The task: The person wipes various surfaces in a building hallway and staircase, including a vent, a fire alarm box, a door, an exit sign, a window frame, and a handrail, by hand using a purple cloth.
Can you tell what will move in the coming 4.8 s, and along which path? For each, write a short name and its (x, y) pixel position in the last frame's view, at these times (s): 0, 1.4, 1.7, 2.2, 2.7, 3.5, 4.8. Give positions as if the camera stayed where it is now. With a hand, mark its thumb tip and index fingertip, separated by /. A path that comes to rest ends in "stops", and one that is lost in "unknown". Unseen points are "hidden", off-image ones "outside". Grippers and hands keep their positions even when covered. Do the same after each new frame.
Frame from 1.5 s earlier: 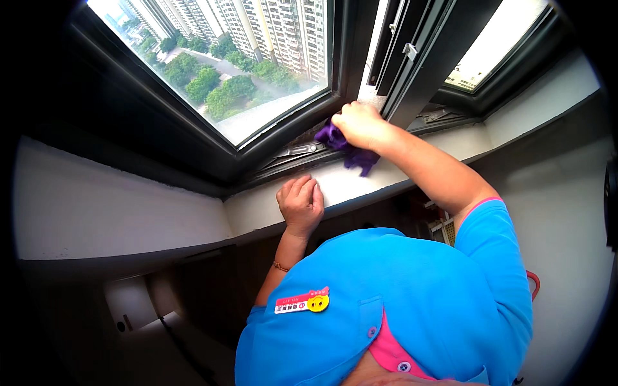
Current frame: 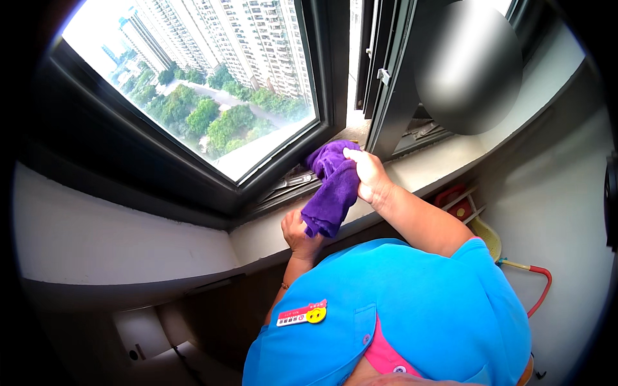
purple cloth: (332, 185) (333, 164) (326, 161) (324, 150) (316, 137) (315, 143) (511, 137)
left hand: (318, 214)/(315, 214) (320, 207)/(320, 207) (319, 208)/(319, 208) (315, 210)/(314, 209) (290, 205)/(278, 189) (278, 207)/(256, 191) (427, 157)/(435, 144)
right hand: (342, 151)/(332, 151) (339, 149)/(337, 138) (338, 148)/(339, 142) (336, 122)/(335, 115) (289, 162)/(280, 151) (295, 164)/(288, 153) (520, 130)/(519, 118)

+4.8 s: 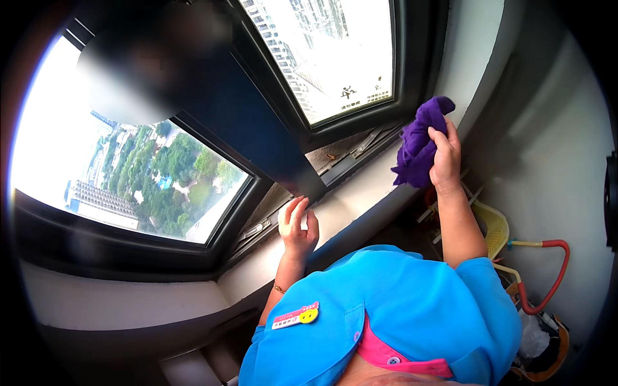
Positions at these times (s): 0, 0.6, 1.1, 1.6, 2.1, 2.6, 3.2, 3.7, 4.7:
purple cloth: (419, 145) (364, 115) (402, 123) (377, 132) hidden hidden hidden hidden hidden
left hand: (308, 212)/(307, 200) (351, 148)/(328, 133) (348, 153)/(329, 133) (370, 170)/(369, 136) unknown
right hand: (431, 129)/(427, 112) (334, 128)/(327, 120) (405, 114)/(396, 102) (374, 97)/(360, 91) unknown

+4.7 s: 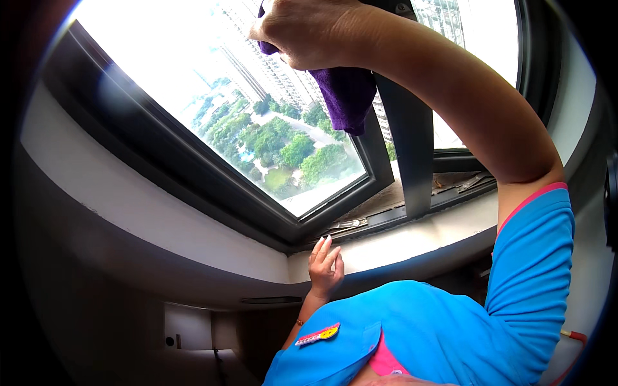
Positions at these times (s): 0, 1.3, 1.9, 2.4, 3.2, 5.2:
purple cloth: (343, 92) (359, 117) (361, 123) (362, 124) (361, 124) (357, 129)
left hand: (338, 256)/(339, 249) (337, 270)/(337, 267) stops
right hand: (295, 46)/(294, 40) (327, 66)/(325, 65) (328, 66)/(328, 64) (325, 63)/(322, 60) (324, 63)/(323, 65) (310, 77)/(304, 63)

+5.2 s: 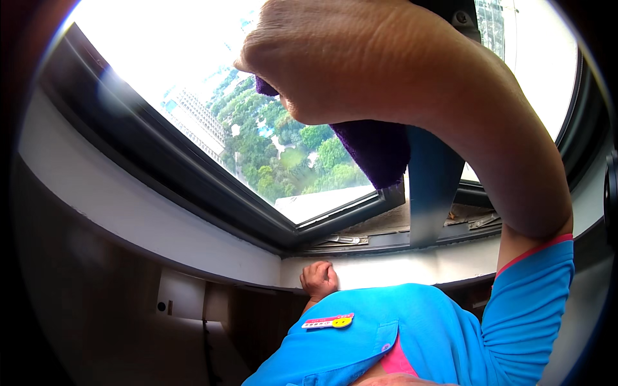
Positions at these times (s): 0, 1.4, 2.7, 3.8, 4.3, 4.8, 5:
purple cloth: (373, 147) (378, 147) (375, 142) (383, 132) (380, 138) (382, 140) (384, 141)
right hand: (325, 75)/(320, 56) (332, 74)/(316, 64) (335, 77)/(341, 74) (338, 74)/(325, 60) (330, 80)/(323, 73) (336, 83)/(320, 69) (335, 82)/(323, 70)

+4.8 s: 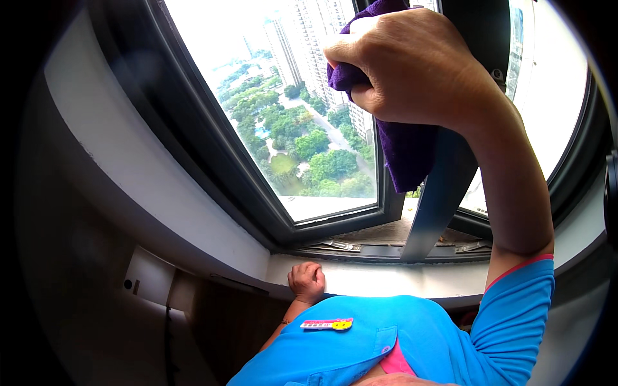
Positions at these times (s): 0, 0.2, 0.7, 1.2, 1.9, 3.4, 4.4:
purple cloth: (404, 143) (403, 145) (402, 144) (404, 146) (404, 146) (379, 279) (528, 214)
right hand: (375, 86)/(363, 71) (373, 85)/(363, 73) (371, 81)/(364, 74) (372, 80)/(370, 75) (372, 76)/(372, 72) (378, 277)/(379, 266) (528, 220)/(546, 211)

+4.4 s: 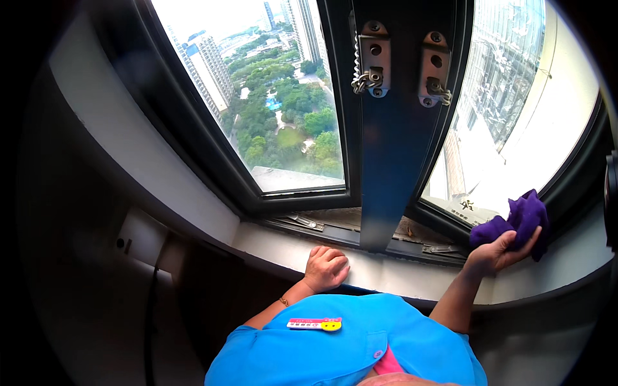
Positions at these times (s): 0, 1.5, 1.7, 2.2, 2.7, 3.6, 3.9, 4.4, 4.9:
purple cloth: (514, 224) (508, 123) (480, 148) (427, 196) (424, 214) (471, 208) (417, 190) (383, 251) (381, 253)
right hand: (512, 231)/(535, 227) (457, 116)/(468, 82) (425, 139)/(431, 114) (401, 192)/(440, 174) (397, 213)/(431, 200) (464, 231)/(520, 212) (373, 182)/(381, 150) (366, 247)/(371, 242) (359, 248)/(364, 244)

